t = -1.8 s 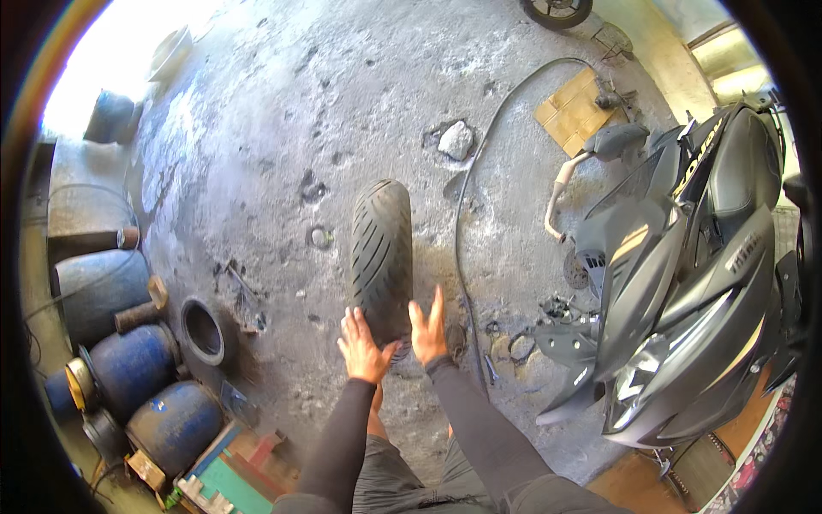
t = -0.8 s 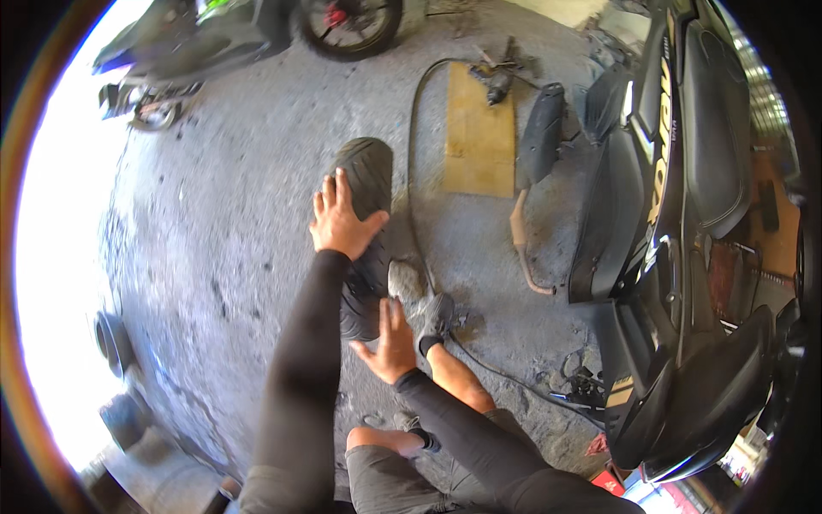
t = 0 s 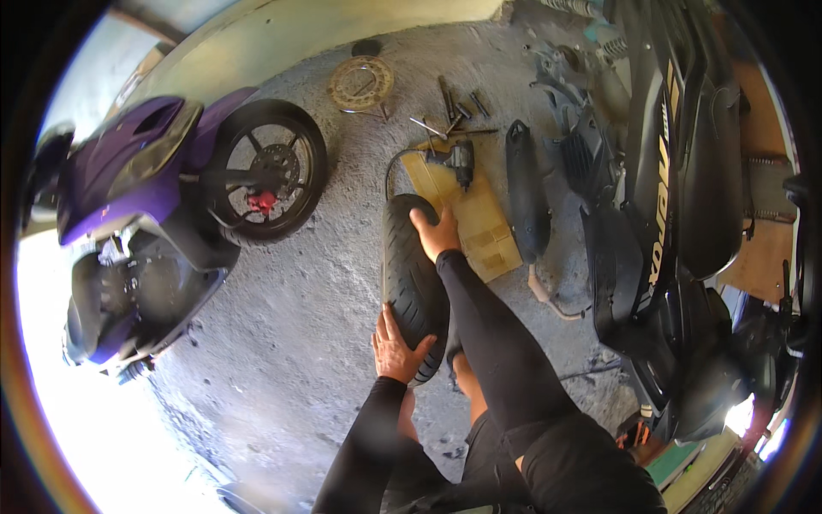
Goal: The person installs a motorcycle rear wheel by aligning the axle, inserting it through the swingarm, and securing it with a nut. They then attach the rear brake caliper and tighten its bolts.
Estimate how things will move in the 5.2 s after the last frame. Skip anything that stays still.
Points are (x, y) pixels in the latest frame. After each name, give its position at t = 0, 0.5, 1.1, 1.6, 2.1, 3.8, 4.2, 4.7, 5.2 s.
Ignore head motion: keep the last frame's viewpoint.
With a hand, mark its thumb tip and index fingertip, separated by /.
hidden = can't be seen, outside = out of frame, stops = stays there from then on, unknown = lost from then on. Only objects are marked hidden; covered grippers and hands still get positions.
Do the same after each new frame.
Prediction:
motorcycle rear wheel with gold rim: (416, 288) (396, 232) (399, 214) (439, 41) outside (433, 3) outside outside (435, 2)
metal stool with brake disc seat: (361, 85) (361, 85) (361, 85) (361, 85) (361, 85) (368, 149) (370, 141) (388, 169) hidden
left hand: (434, 339)/(382, 306) (402, 196)/(352, 172) (369, 154)/(386, 185) outside/(437, 5) outside outside unknown
right hand: (412, 211)/(450, 203) (417, 251)/(427, 249) (427, 215)/(420, 228) (461, 3)/(474, 20) outside (387, 178)/(392, 186) (386, 163)/(391, 166) (375, 175)/(378, 180) (433, 116)/(430, 127)

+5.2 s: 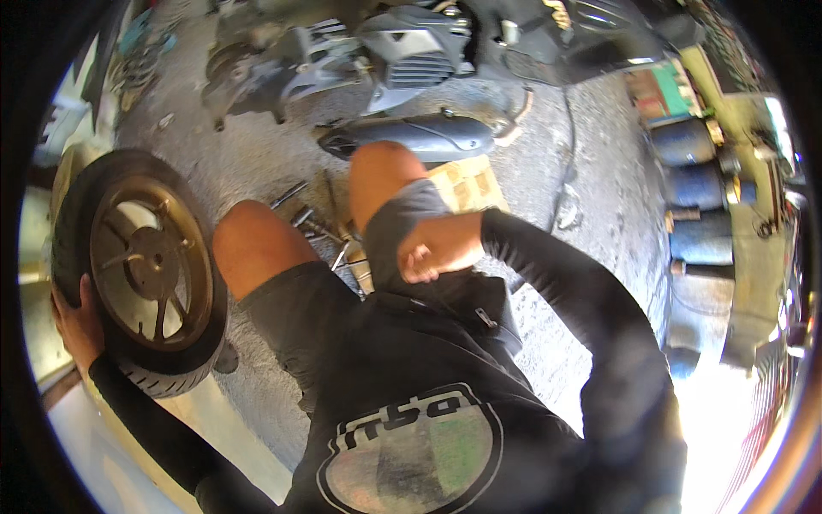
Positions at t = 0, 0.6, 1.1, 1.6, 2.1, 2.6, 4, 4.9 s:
grey metal swingarm: (276, 87) (276, 87) (276, 87) (276, 87) (278, 73) (289, 81) (300, 79) (298, 78)
left hand: (79, 278)/(49, 279) (84, 286)/(55, 284) (88, 289)/(56, 287) (89, 286)/(60, 284) (222, 107)/(200, 93) (238, 123)/(207, 89) (247, 108)/(216, 83) (247, 107)/(215, 83)
right hand: (405, 284)/(409, 283) (470, 322)/(480, 327) (535, 295)/(529, 302) (364, 108)/(361, 121) (254, 109)/(246, 117) (248, 111)/(249, 102) (255, 122)/(247, 121) (251, 118)/(245, 115)

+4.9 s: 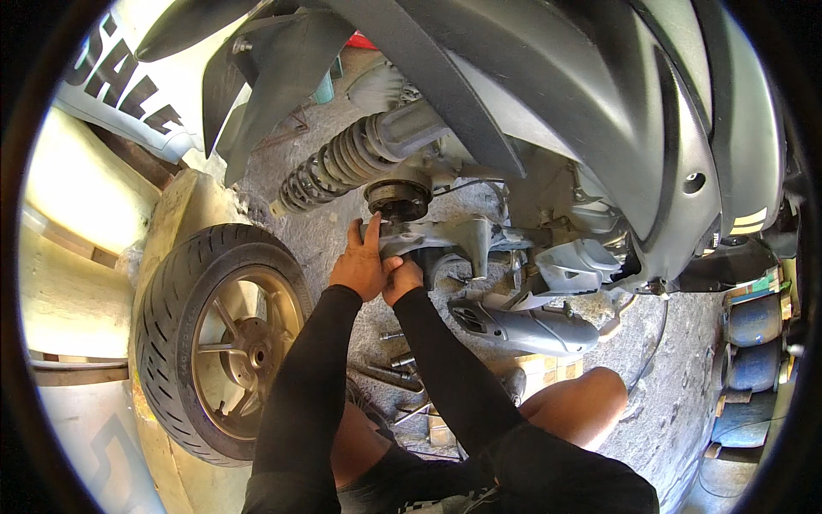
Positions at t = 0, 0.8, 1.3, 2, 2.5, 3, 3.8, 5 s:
grey metal swingarm: (452, 238) (453, 239) (453, 238) (452, 238) (447, 240) (449, 237) (439, 251) (633, 348)
left hand: (399, 260)/(373, 213) (398, 259)/(374, 213) (397, 260)/(373, 213) (399, 260)/(373, 213) (397, 259)/(373, 212) (390, 257)/(377, 213) (382, 292)/(366, 258) (597, 379)/(597, 331)
right hand: (393, 252)/(387, 243) (399, 252)/(392, 243) (407, 250)/(406, 242) (396, 254)/(392, 247) (408, 326)/(406, 326) (487, 273)/(483, 270) (482, 259)/(473, 261) (699, 344)/(695, 335)

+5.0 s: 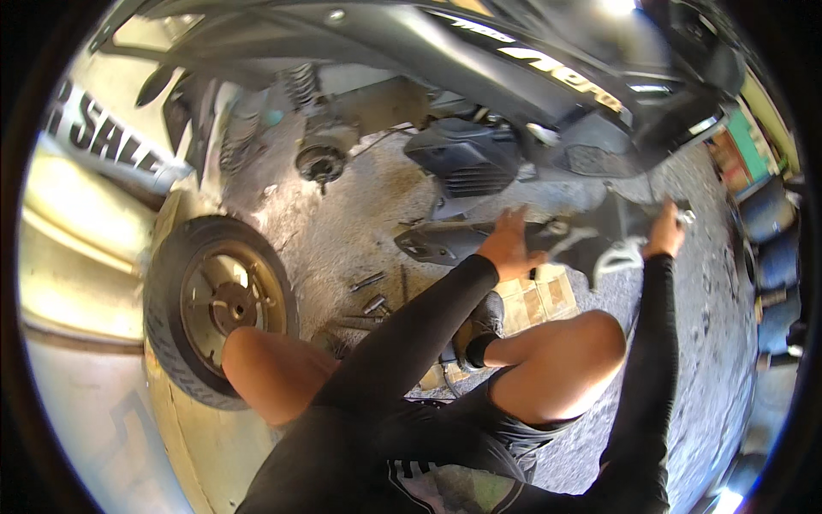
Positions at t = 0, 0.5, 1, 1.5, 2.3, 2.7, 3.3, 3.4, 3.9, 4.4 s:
motorcycle rear wheel with gold rim: (225, 308) (226, 304) (218, 310) (220, 310) (257, 299) (293, 252) (317, 229) (320, 226) (341, 201) (335, 205)
grey metal swingarm: (597, 234) (576, 392) (549, 435) (556, 447) hidden hidden hidden hidden hidden hidden
left hand: (537, 257)/(516, 208) (169, 304)/(152, 289) (148, 350)/(145, 350) (168, 336)/(145, 339) (216, 357)/(165, 327) (273, 286)/(240, 223) (287, 236)/(241, 188) (295, 218)/(251, 172) (310, 208)/(304, 202) (308, 233)/(328, 238)
right hand: (668, 202)/(663, 197) (572, 320)/(578, 322) (558, 387)/(566, 391) (569, 395)/(583, 403) (396, 210)/(395, 196) (318, 265)/(287, 213) (366, 194)/(375, 158) (360, 205)/(374, 180) (334, 189)/(337, 179) (334, 187)/(341, 179)

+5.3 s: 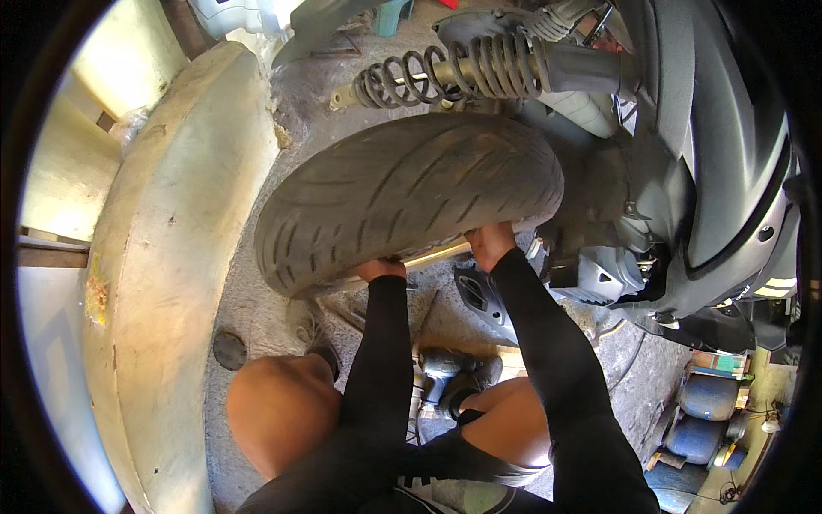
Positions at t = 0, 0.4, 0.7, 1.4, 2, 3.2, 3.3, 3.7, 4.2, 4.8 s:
motorcycle rear wheel with gold rim: (411, 206) (376, 216) (405, 249) (428, 253) (430, 197) (427, 166) (428, 170) (424, 175) (422, 168) (424, 177)
left hand: (358, 235)/(362, 226) (331, 259)/(344, 244) (357, 277)/(369, 260) (369, 273)/(383, 268) (371, 218)/(386, 212) (393, 206)/(402, 193) (392, 212)/(401, 199) (385, 219)/(394, 205) (389, 210)/(400, 196) (392, 225)/(400, 209)
right hand: (480, 200)/(474, 193) (437, 231)/(426, 235) (452, 271)/(445, 270) (482, 262)/(479, 267) (480, 200)/(479, 200) (500, 155)/(491, 164) (498, 158)/(490, 167) (478, 161)/(475, 165) (470, 148)/(467, 153) (474, 161)/(471, 166)

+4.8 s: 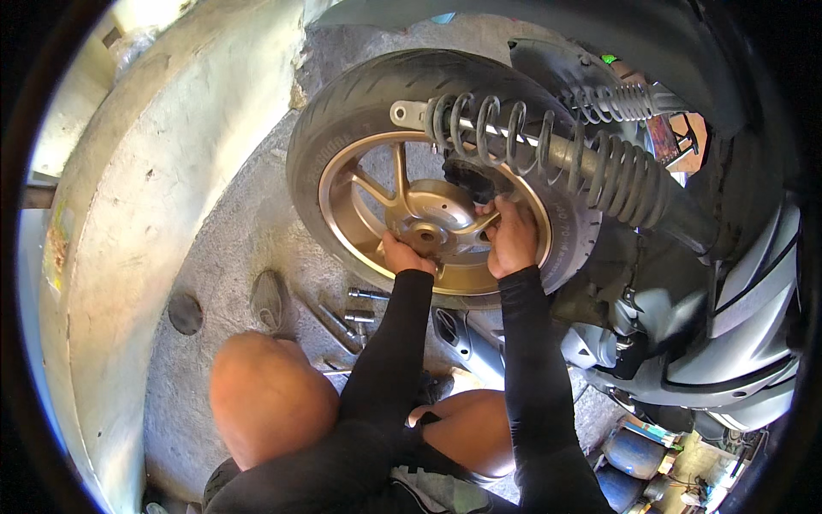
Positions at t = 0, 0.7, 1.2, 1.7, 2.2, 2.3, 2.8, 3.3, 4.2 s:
motorcycle rear wheel with gold rim: (439, 193) (432, 197) (441, 204) (428, 203) (430, 202) (429, 204) (450, 203) (463, 198) (475, 183)
coil spring shock absorber: (559, 154) (559, 154) (576, 131) (554, 86) (570, 113) (576, 118) (586, 121) (587, 117) (560, 113)
left hand: (388, 228)/(400, 214) (388, 227)/(399, 217) (465, 132)/(485, 57) (448, 89)/(472, 21) (462, 98)/(491, 41) (460, 97)/(498, 41) (472, 94)/(511, 54) (470, 91)/(519, 46) (458, 111)/(490, 55)
right hand: (500, 199)/(495, 203) (484, 183)/(481, 189) (465, 170)/(456, 178) (428, 185)/(439, 170) (440, 216)/(445, 198) (446, 214)/(449, 206) (471, 209)/(477, 194) (481, 195)/(485, 181) (483, 172)/(493, 163)

